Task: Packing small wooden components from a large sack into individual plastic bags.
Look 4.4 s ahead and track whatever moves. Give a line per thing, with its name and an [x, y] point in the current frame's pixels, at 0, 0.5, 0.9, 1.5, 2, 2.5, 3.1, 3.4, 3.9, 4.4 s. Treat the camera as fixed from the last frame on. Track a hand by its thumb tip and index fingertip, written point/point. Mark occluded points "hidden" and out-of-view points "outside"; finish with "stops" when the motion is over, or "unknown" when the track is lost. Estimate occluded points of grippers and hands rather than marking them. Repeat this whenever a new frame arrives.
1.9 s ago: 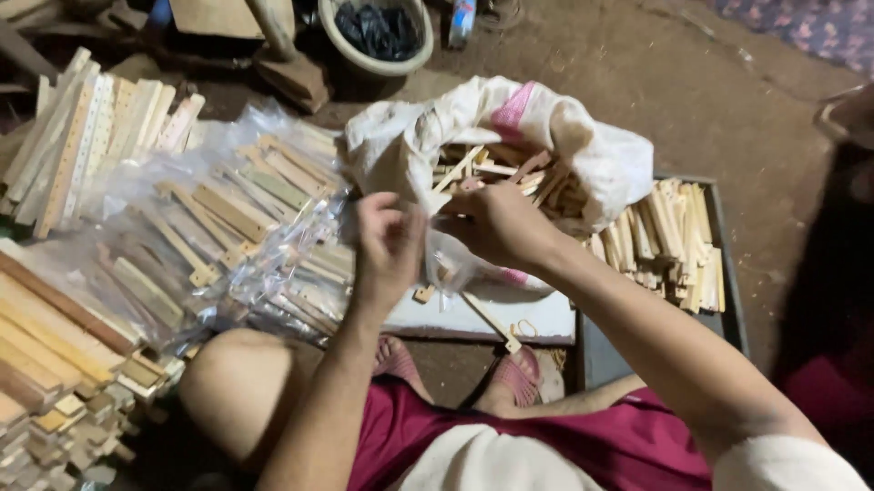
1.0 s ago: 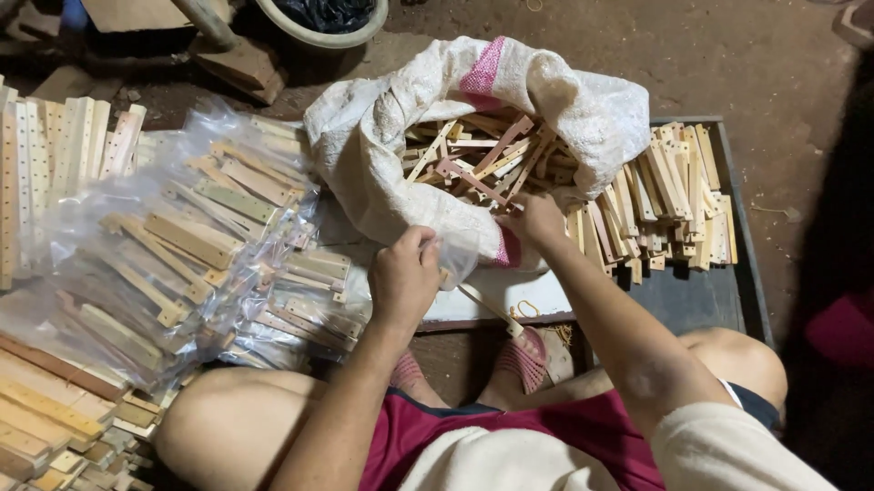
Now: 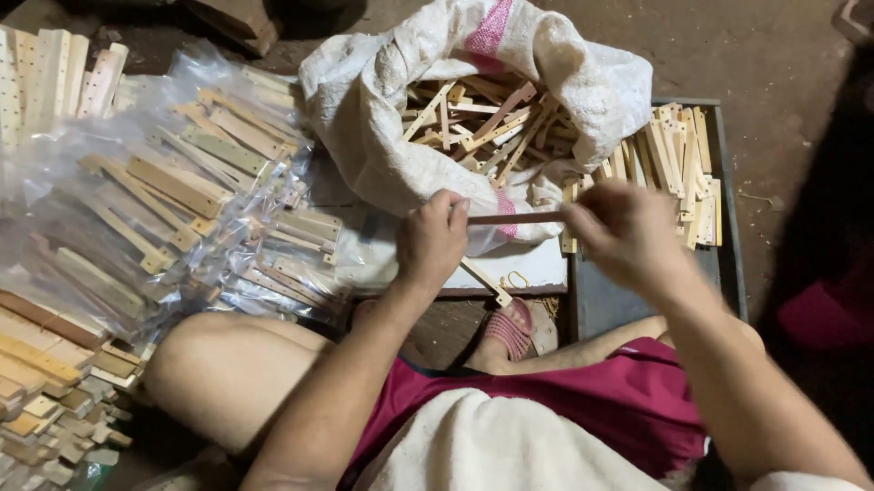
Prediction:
clear plastic bag: [472, 237] [471, 228] [480, 222] [466, 222] [465, 235] [477, 244] [456, 221] [526, 168] outside [453, 98]
reddish wooden stick: [516, 218] hidden hidden hidden hidden hidden hidden hidden outside [448, 111]
thin tan wooden stick: [524, 142] [524, 142] [528, 130] [555, 138] [574, 203] [481, 228] [465, 163] [455, 118] [430, 11] [433, 116]
left hand: [464, 207]/[466, 209] [475, 217]/[476, 216] [468, 204]/[470, 201] [456, 205]/[458, 203] [454, 212]/[454, 213] [470, 225]/[471, 226] [453, 204]/[455, 207] [493, 243]/[461, 69] [533, 66]/[497, 53] outside
right hand: [563, 209]/[569, 216] [475, 230]/[482, 225] [535, 124]/[540, 122] [615, 102]/[615, 90] [671, 235]/[664, 219] [489, 239]/[486, 236] [460, 206]/[460, 207] [571, 110]/[514, 107] [480, 144]/[486, 126] [453, 211]/[461, 189]

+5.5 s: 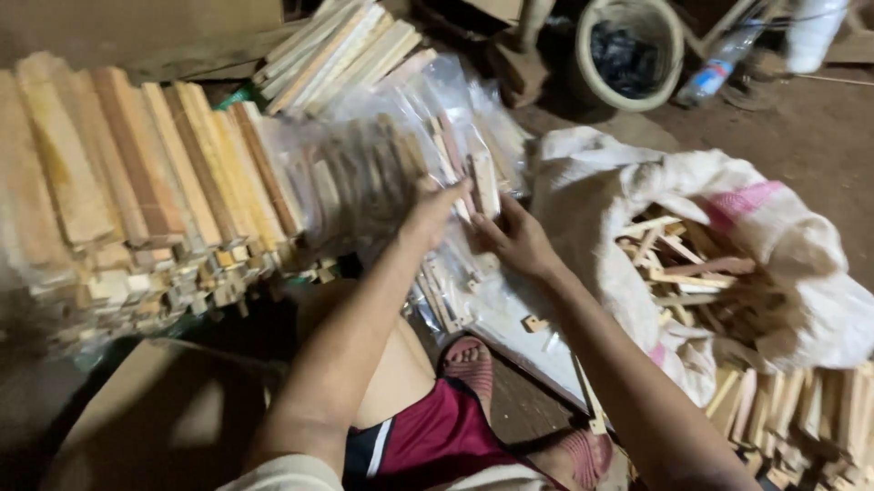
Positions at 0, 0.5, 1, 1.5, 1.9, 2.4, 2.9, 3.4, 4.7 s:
clear plastic bag: [459, 147] [310, 154] [370, 183] stops
white woven sack with pink stripe: [690, 259] [690, 259] [690, 259] [687, 249] [711, 258] [707, 258] [712, 254] [709, 247] [722, 260]
clear plastic bag: hidden hidden hidden hidden hidden [609, 361] [622, 350] [755, 346] [643, 302]
left hand: [468, 182]/[449, 184] [342, 141]/[322, 139] [487, 152]/[486, 155] [632, 294]/[569, 278] [676, 248]/[645, 251] [675, 246]/[643, 250] [671, 245]/[638, 252] [631, 272]/[596, 276] [632, 242]/[636, 228]
right hand: [464, 222]/[478, 200] [341, 212]/[348, 192] [476, 181]/[474, 149] [616, 360]/[610, 344] [610, 330]/[622, 346] [625, 351]/[624, 356] [647, 350]/[645, 355] [811, 327]/[802, 343] [661, 362]/[655, 365]

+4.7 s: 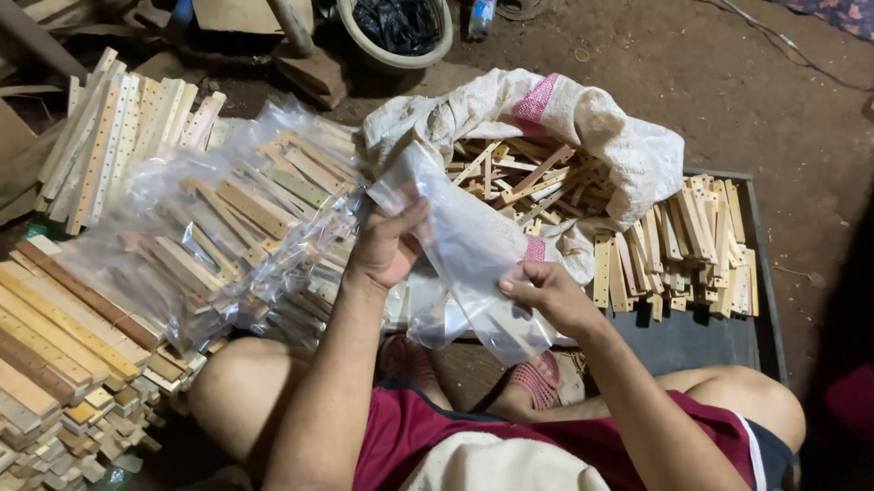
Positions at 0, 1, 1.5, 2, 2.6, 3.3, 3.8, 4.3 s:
clear plastic bag: [462, 245] [468, 240] [486, 274] [519, 274] [534, 284] [559, 273] [616, 248] [641, 255]
clear plastic bag: [434, 311] [467, 338] stops
flat wooden slat with holes: hidden hidden hidden hidden hidden [616, 291] [742, 264] [648, 241]
left hand: [420, 201]/[419, 186] [427, 180]/[412, 175] [487, 258]/[489, 243] [529, 277]/[517, 276] [519, 278]/[517, 274] [542, 252]/[542, 254] [599, 233]/[601, 236] [651, 221]/[651, 219]
right hand: [504, 288]/[504, 291] [541, 278]/[544, 294] [499, 235]/[503, 255] [534, 255]/[528, 265] [550, 284]/[553, 265] [602, 303]/[610, 306] [830, 285]/[827, 281] [658, 240]/[656, 238]

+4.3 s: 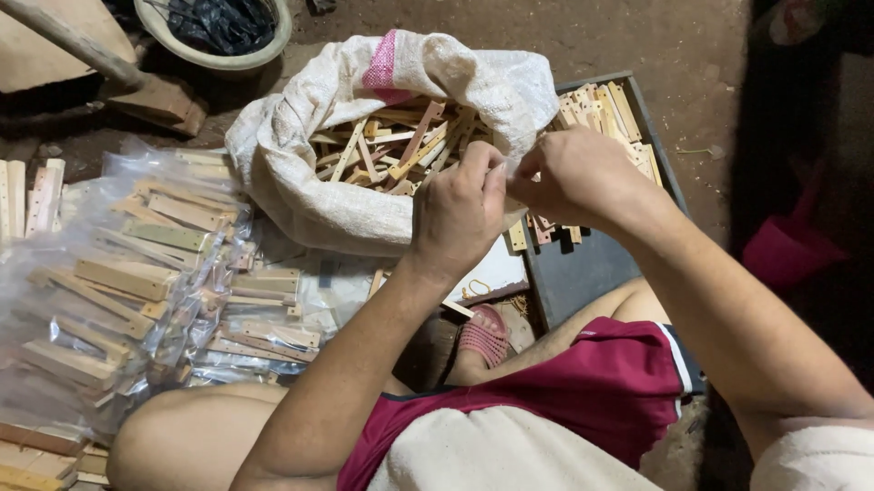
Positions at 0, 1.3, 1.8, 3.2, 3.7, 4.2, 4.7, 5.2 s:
clear plastic bag: [508, 202] [424, 255] [438, 252] [351, 256] [311, 263] [337, 260] [339, 281] [349, 271]
pale flat wooden slat with holes: [518, 235] [515, 212] [515, 220] [370, 270] hidden hidden hidden hidden
thin pale wooden stick: [348, 150] [348, 150] [348, 150] [348, 150] [344, 149] [424, 129] [387, 227] [405, 230]
thin beige wooden stick: hidden hidden hidden hidden hidden [401, 165] [335, 263] [359, 269]
left hand: [500, 167]/[500, 165] [389, 240]/[390, 243] [412, 229]/[413, 227] [321, 271]/[326, 269] [300, 273]/[301, 254] [303, 264]/[305, 257] [322, 260]/[318, 263] [322, 255]/[327, 255]
right hand: [521, 181]/[525, 178] [513, 244]/[537, 247] [575, 237]/[576, 183] [381, 183]/[379, 176] [341, 140]/[359, 158] [413, 136]/[418, 145] [358, 255]/[359, 243] [387, 247]/[386, 237]

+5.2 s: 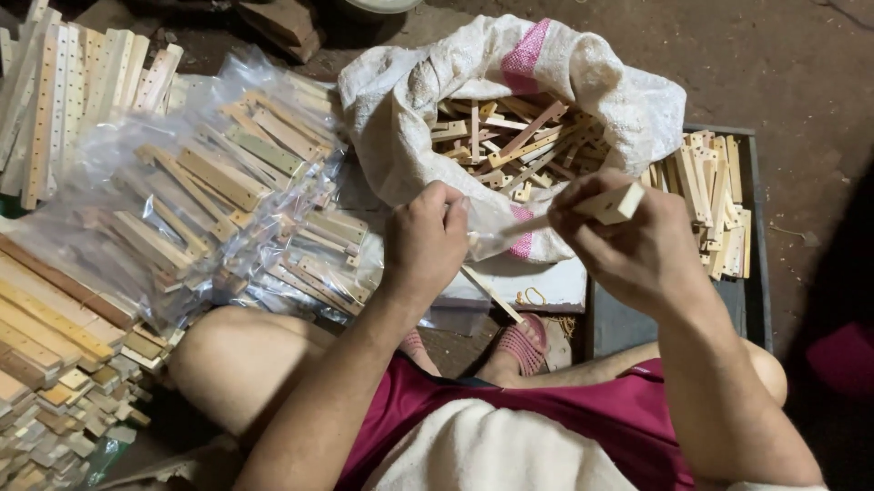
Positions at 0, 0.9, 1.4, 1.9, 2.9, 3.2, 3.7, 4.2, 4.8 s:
clear plastic bag: [483, 229] [489, 256] [477, 256] [494, 247] [499, 252] [491, 244] [513, 231] [511, 119] [498, 171]
flat wooden slat with holes: hidden hidden hidden hidden hidden hidden hidden [565, 164] [538, 206]
pale flat wooden slat with holes: hidden hidden hidden hidden hidden hidden hidden [542, 180] [518, 210]
thin pale wooden stick: [610, 203] [494, 232] hidden hidden hidden hidden hidden hidden hidden
thin yellowish wooden stick: [524, 149] [524, 149] [524, 149] [542, 142] [553, 242] [497, 238] hidden hidden hidden
left hand: [465, 206]/[466, 208] [479, 236]/[483, 234] [473, 257]/[456, 240] [469, 237]/[470, 239] [483, 221]/[482, 226] [489, 219]/[492, 222] [505, 300]/[470, 156] [559, 140]/[539, 136] [478, 6]/outside
right hand: [558, 216]/[560, 206] [498, 238]/[486, 234] [490, 241]/[497, 239] [513, 160]/[518, 173] [614, 261]/[610, 250] [496, 252]/[497, 252] [546, 216]/[521, 187] [566, 158]/[546, 145] [503, 265]/[505, 253]

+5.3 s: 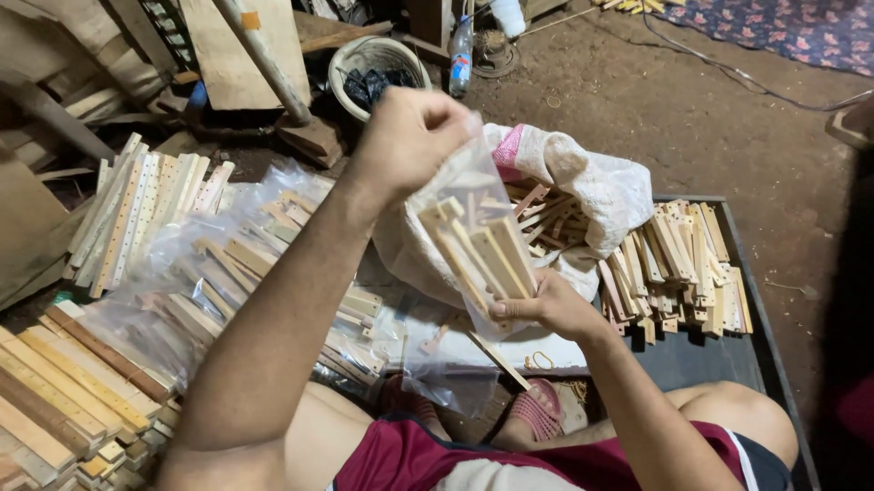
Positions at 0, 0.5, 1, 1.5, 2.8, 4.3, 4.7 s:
clear plastic bag: [471, 229] [437, 217] [315, 268] [106, 276] [209, 267] stops
clear plastic bag: [448, 378] [448, 378] [448, 378] [448, 378] [439, 342] [450, 231] [461, 259]
flat wooden slat with holes: [513, 256] [483, 253] hidden hidden hidden hidden hidden
pale flat wooden slat with holes: [497, 263] [467, 261] hidden hidden hidden hidden hidden
left hand: [466, 127]/[471, 128] [464, 239]/[456, 231] [352, 252]/[361, 264] [166, 264]/[150, 279] [424, 266]/[424, 263] [360, 183]/[342, 170] [381, 223]/[353, 215]
right hand: [498, 314]/[497, 300] [463, 312]/[466, 299] [375, 307]/[392, 285] [188, 312]/[210, 301] [452, 333]/[450, 336] [549, 277]/[544, 283] [549, 250]/[546, 262]

